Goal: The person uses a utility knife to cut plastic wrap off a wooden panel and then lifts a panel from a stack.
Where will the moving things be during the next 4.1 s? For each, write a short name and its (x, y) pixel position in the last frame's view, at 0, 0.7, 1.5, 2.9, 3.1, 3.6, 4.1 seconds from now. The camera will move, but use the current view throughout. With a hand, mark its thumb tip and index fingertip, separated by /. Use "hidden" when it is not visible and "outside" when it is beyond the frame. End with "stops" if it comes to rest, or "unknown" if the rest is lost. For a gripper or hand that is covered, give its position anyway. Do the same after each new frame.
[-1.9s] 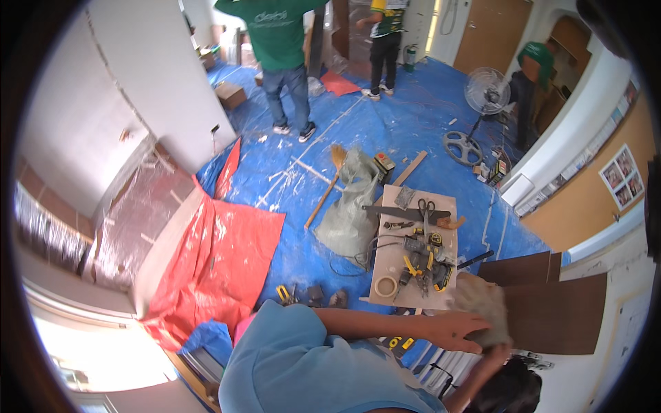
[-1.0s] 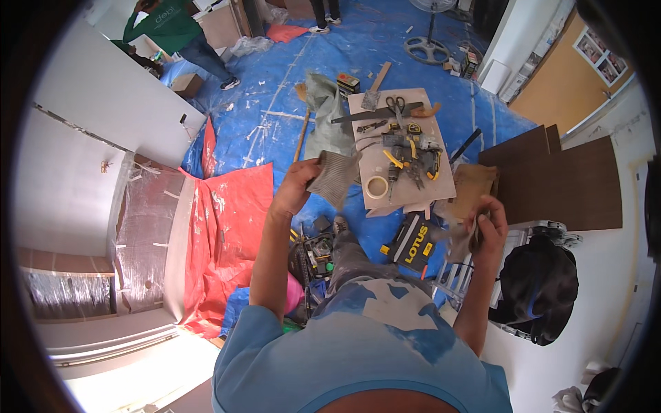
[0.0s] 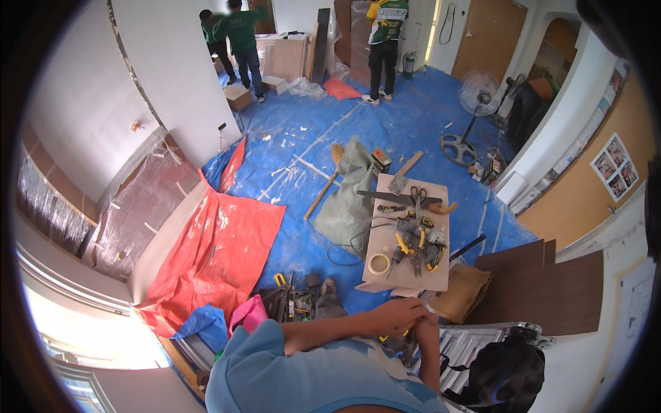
left hand: (415, 325)/(426, 318) (412, 296)/(411, 299) (415, 268)/(425, 269) (388, 337)/(394, 330) (389, 343)/(396, 332) (382, 315)/(392, 299) (375, 309)/(383, 297)
right hand: (412, 315)/(410, 311) (407, 309)/(413, 311) (373, 312)/(383, 318) (380, 331)/(375, 317) (385, 329)/(382, 317) (372, 332)/(375, 326) (357, 327)/(363, 321)

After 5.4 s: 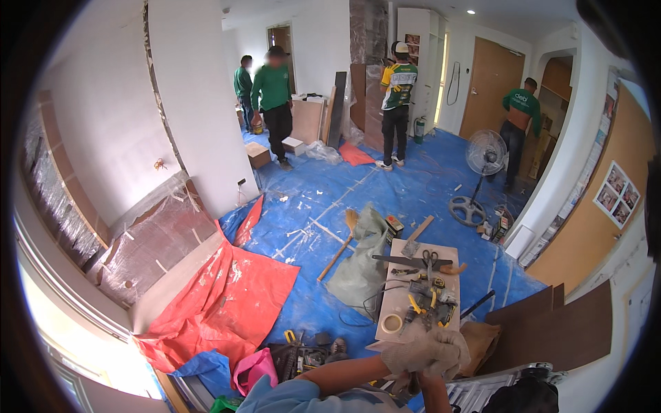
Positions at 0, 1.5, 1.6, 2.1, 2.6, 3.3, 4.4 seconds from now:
left hand: (453, 361)/(474, 348) (367, 341)/(374, 333) (359, 332)/(363, 324) (343, 299)/(341, 278) (305, 288)/(304, 285) (272, 246)/(273, 247) (266, 167)/(262, 173)
right hand: (420, 346)/(415, 345) (443, 333)/(446, 322) (431, 331)/(433, 320) (350, 299)/(347, 287) (321, 286)/(315, 282) (276, 246)/(269, 237) (264, 171)/(263, 170)

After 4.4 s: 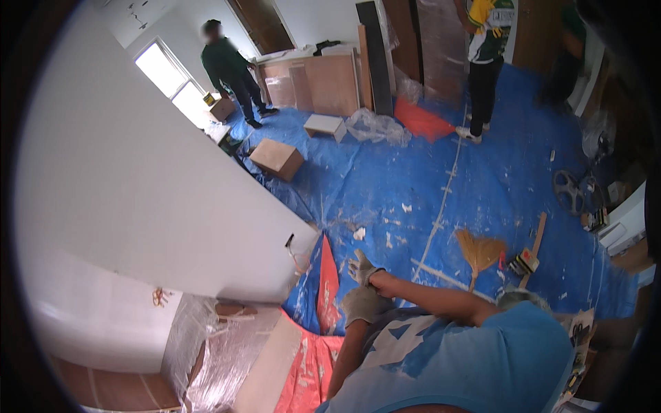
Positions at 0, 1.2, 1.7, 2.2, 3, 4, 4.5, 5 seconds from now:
left hand: (374, 288)/(368, 297) (414, 107)/(410, 112) (375, 61)/(370, 60) (373, 48)/(368, 46) (377, 37)/(374, 38) (367, 43)/(364, 45) (371, 39)/(369, 41) (361, 29)/(366, 32)
right hand: (361, 275)/(355, 270) (394, 69)/(385, 70) (392, 52)/(383, 55) (411, 47)/(407, 49) (400, 28)/(394, 29) (369, 36)/(364, 35) (362, 23)/(355, 23) (352, 20)/(343, 22)

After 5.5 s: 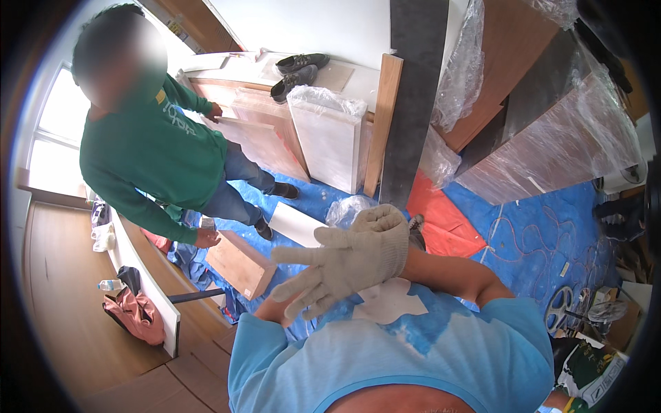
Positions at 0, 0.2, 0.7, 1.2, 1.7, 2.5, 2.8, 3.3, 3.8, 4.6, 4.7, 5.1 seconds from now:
left hand: (399, 223)/(403, 225) (395, 227)/(402, 224) (392, 227)/(372, 220) (381, 247)/(367, 248) (386, 235)/(383, 231) (395, 212)/(389, 213) (425, 193)/(417, 196) (417, 284)/(416, 294) (503, 361)/(502, 360) (550, 346)/(549, 345) (563, 321)/(564, 317) (562, 333)/(563, 330)
right hand: (326, 219)/(288, 239) (320, 230)/(282, 253) (354, 165)/(358, 140) (344, 208)/(342, 192) (354, 198)/(354, 184) (337, 177)/(325, 161) (295, 168)/(277, 192) (374, 349)/(365, 358) (457, 387)/(460, 382) (474, 382)/(473, 380) (520, 384)/(518, 381) (537, 388)/(537, 387)

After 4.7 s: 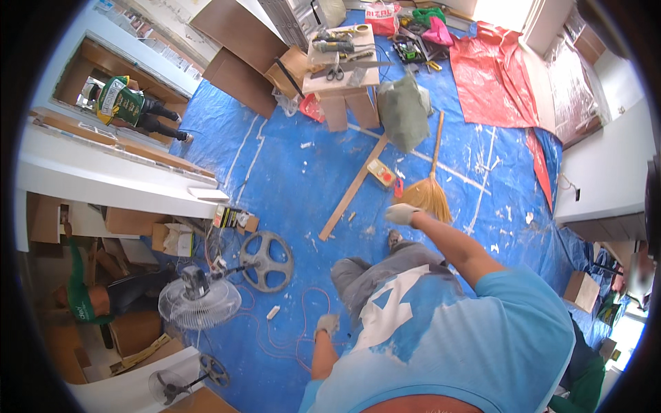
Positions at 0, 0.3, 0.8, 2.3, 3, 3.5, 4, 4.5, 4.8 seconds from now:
black-handled scissors: (336, 70) (336, 70) (336, 70) (336, 70) (317, 82) (298, 59) (293, 11) hidden hidden
hand saw with wooden handle: (353, 67) (353, 67) (353, 67) (353, 67) (353, 67) (353, 67) (353, 67) (333, 59) (345, 80)
left hand: (327, 325)/(327, 329) (304, 294)/(304, 299) (228, 181)/(229, 183) (267, 61)/(267, 65) (307, 49)/(308, 56) (289, 33)/(293, 39) outside outside outside/(298, 1)
right hand: (372, 224)/(371, 224) (315, 196)/(312, 195) (340, 147)/(344, 148) (323, 75)/(324, 76) (307, 48)/(307, 52) (322, 61)/(324, 65) (305, 37)/(307, 40) (288, 30)/(292, 32) (307, 52)/(318, 59)

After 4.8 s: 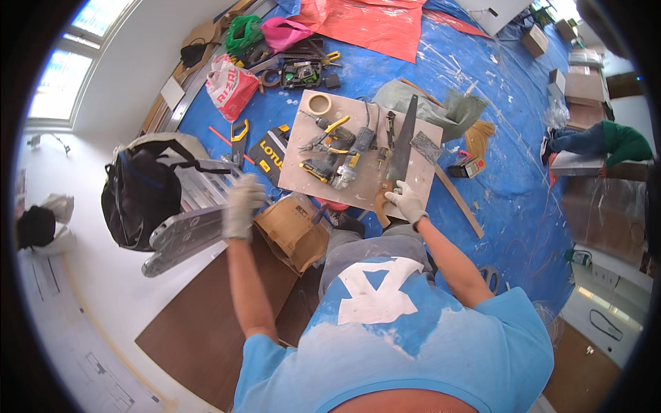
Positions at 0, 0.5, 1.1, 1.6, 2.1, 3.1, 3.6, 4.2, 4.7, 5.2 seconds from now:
hand saw with wooden handle: (399, 161) (393, 166) (386, 169) (409, 166) (411, 142) (407, 154) (407, 154) (407, 154) (407, 154) hidden
yellow-handled tin snips: (326, 135) (326, 135) (320, 135) (301, 127) (321, 154) (343, 149) (343, 149) (343, 149) hidden hidden
black utility knife: (390, 128) (390, 128) (390, 128) (390, 128) (390, 128) (377, 137) (446, 186) (526, 259) (576, 258) (596, 225)
left hand: (254, 180)/(253, 178) (346, 174)/(331, 154) (322, 159)/(323, 137) (310, 149)/(310, 144) (327, 161)/(318, 139) (367, 283)/(353, 270) (444, 208)/(438, 198) (541, 247)/(539, 243) (583, 255)/(581, 251) (600, 224)/(596, 225)
right hand: (387, 195)/(396, 184) (373, 206)/(388, 186) (378, 219)/(388, 209) (411, 219)/(417, 207) (440, 189)/(434, 185) (386, 132)/(384, 129) (456, 204)/(452, 200) (531, 263)/(522, 262) (576, 266)/(576, 260) (596, 232)/(592, 229)

